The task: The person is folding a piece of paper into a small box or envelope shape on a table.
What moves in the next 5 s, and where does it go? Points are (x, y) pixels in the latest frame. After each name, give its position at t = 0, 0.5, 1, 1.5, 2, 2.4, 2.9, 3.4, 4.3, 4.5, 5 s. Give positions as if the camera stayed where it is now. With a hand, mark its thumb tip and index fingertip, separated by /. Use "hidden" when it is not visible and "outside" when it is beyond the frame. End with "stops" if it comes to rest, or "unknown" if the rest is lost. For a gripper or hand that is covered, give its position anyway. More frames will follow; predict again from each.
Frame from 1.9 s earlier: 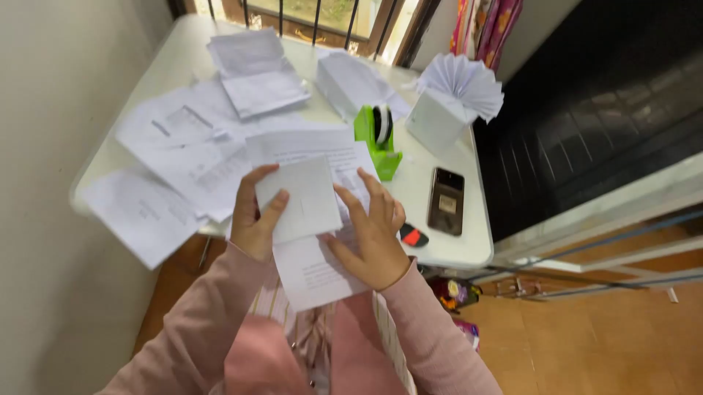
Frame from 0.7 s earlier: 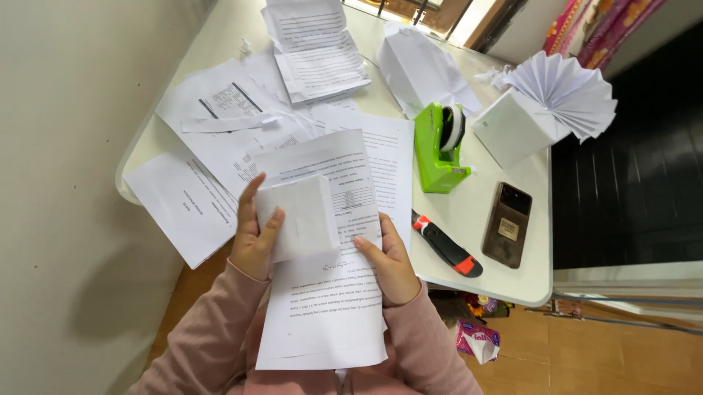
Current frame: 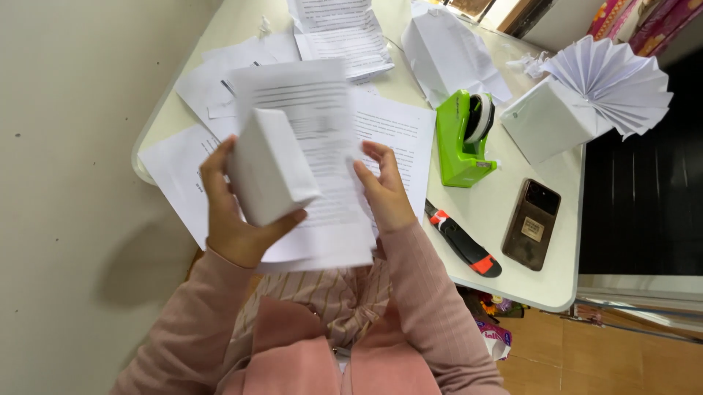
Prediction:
small white box: (270, 167) (222, 182) (262, 196) (336, 211) (343, 238) (367, 254) (371, 253) (382, 245) (402, 221) (404, 224) (496, 243)
printed sheet with a table: (308, 165) (260, 171) (229, 139) (247, 170) stops
printed text sheet (wrapping paper): (393, 154) (393, 154) (393, 154) (393, 154) (393, 154) (393, 154) (393, 154) (393, 154) (393, 154) (393, 154) (393, 194)
black and red utility knife: (462, 240) (462, 240) (462, 240) (448, 235) (521, 245) (517, 222) (516, 220) (487, 184) (495, 188) stops
left hand: (309, 217)/(227, 138) (261, 224)/(181, 157) (301, 249)/(221, 163) (352, 259)/(307, 176) (354, 288)/(319, 200) (377, 303)/(351, 213) (377, 302)/(355, 211) (392, 289)/(369, 201) (394, 263)/(390, 185) (387, 260)/(387, 187) (393, 280)/(402, 254)
right hand: (361, 164)/(368, 148) (291, 269)/(271, 222) (271, 236)/(275, 196) (451, 255)/(463, 234) (554, 246)/(515, 228) (529, 215)/(525, 216) (518, 226)/(531, 210) (487, 186)/(506, 172) (403, 233)/(435, 194) (392, 259)/(435, 196) (473, 276)/(552, 247)

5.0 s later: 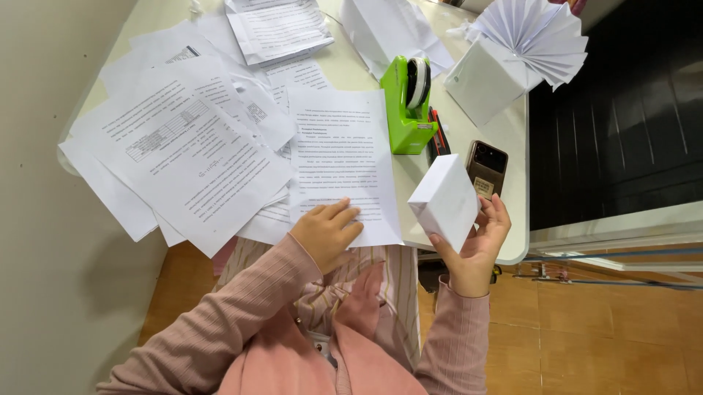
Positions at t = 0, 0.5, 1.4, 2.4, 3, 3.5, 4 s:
small white box: (445, 202) (423, 203) (364, 202) (346, 218) stops
left hand: (355, 254)/(361, 227) (356, 238)/(354, 240) (360, 255)/(357, 255) (324, 253)/(313, 259) (326, 253)/(312, 258) (325, 253)/(308, 258) (325, 251)/(305, 258)
right hand: (426, 236)/(497, 198) (409, 244)/(474, 190) (361, 239)/(395, 178) (352, 273)/(363, 205) (357, 256)/(363, 209) (355, 256)/(359, 210) (353, 255)/(358, 217)

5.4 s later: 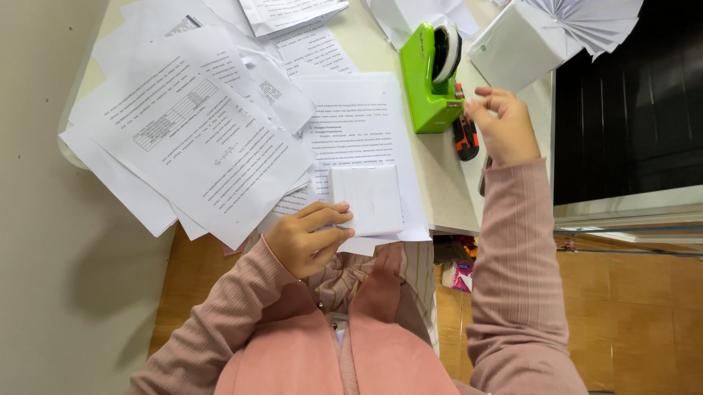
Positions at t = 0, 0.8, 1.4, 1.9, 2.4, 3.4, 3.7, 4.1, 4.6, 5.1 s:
left hand: (346, 236)/(349, 237) (348, 232)/(350, 235) (349, 231)/(353, 235) (349, 232)/(354, 237) (346, 232)/(355, 240) (346, 237)/(357, 230) (352, 239)/(353, 229) (349, 122)/(334, 96) (346, 125)/(332, 82) (346, 124)/(333, 74)
right hand: (467, 103)/(467, 113) (412, 200)/(411, 201) (367, 246)/(367, 245) (365, 236)/(367, 240) (367, 237)/(375, 250) (369, 235)/(362, 224) (369, 244)/(365, 224) (370, 236)/(371, 227) (374, 235)/(371, 226) (370, 247)/(350, 177)

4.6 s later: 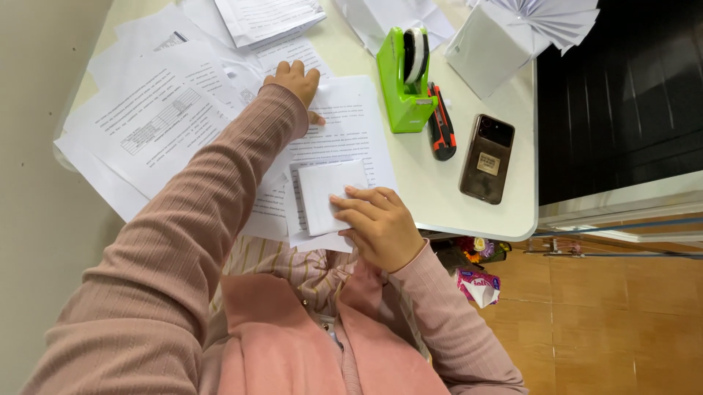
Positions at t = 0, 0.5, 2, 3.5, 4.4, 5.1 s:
printed text sheet (wrapping paper): (341, 151) (340, 151) (374, 144) (353, 186) stops
left hand: (324, 126)/(310, 86) (322, 124)/(310, 78) (352, 130)/(345, 123) (345, 206)/(351, 214) (338, 216)/(335, 222) (348, 222)/(331, 238)
right hand: (340, 226)/(336, 217) (343, 242)/(318, 171) (333, 227)/(330, 162) (342, 208)/(353, 214) (366, 225)/(360, 225) (363, 221)/(353, 213)

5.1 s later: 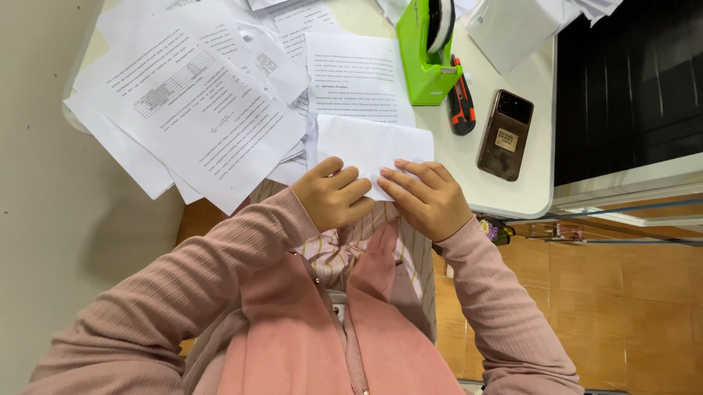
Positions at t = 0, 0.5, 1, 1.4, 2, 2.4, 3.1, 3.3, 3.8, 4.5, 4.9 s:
printed text sheet (wrapping paper): (375, 151) (389, 157) (377, 134) (368, 132) (380, 133) (384, 129) (382, 131) (385, 135) (389, 136) (379, 140) (366, 141)
left hand: (372, 189)/(353, 205) (374, 132)/(366, 152) (346, 110)/(333, 134) (326, 113)/(315, 141) (366, 142)/(360, 132) (364, 140)/(359, 133) (360, 142)/(354, 136) (360, 146)/(356, 138) (360, 147)/(358, 137) (360, 147)/(358, 140) (358, 151)/(348, 148)
right hand: (386, 189)/(376, 180) (399, 166)/(391, 146) (397, 148)/(389, 127) (398, 145)/(386, 126) (400, 150)/(393, 129) (460, 56)/(460, 67) (464, 68)/(466, 86) (447, 99)/(454, 114) (436, 101)/(441, 113) (394, 128)/(404, 142) (379, 142)/(396, 153)

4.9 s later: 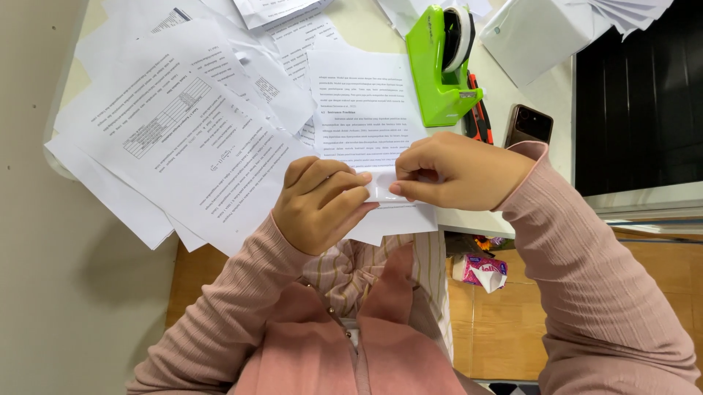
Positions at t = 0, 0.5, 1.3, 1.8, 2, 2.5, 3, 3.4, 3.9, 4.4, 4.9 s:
small white box: hidden hidden hidden hidden (391, 199) (428, 227) (440, 260) (447, 288) (442, 243) (427, 220) (416, 214)
printed text sheet (wrapping paper): (384, 185) (384, 185) (395, 187) (382, 189) (391, 198) (428, 247) (444, 276) (447, 291) (435, 252) (420, 226) (415, 219)
left hand: (377, 198)/(366, 195) (378, 195)/(373, 195) (378, 191)/(371, 200) (362, 202)/(348, 172) (374, 264)/(297, 186) (409, 274)/(375, 211) (421, 299)/(367, 284) (414, 317)/(404, 302) (394, 250)/(413, 258) (393, 229)/(401, 238) (379, 219)/(386, 224)
right hand: (398, 185)/(418, 196) (397, 184)/(425, 192) (408, 188)/(463, 169) (408, 195)/(397, 165) (437, 221)/(469, 175) (448, 258)/(501, 217) (465, 290)/(519, 243) (475, 312)/(510, 288) (472, 269)/(472, 244) (488, 240)/(458, 234) (465, 251)/(446, 222)

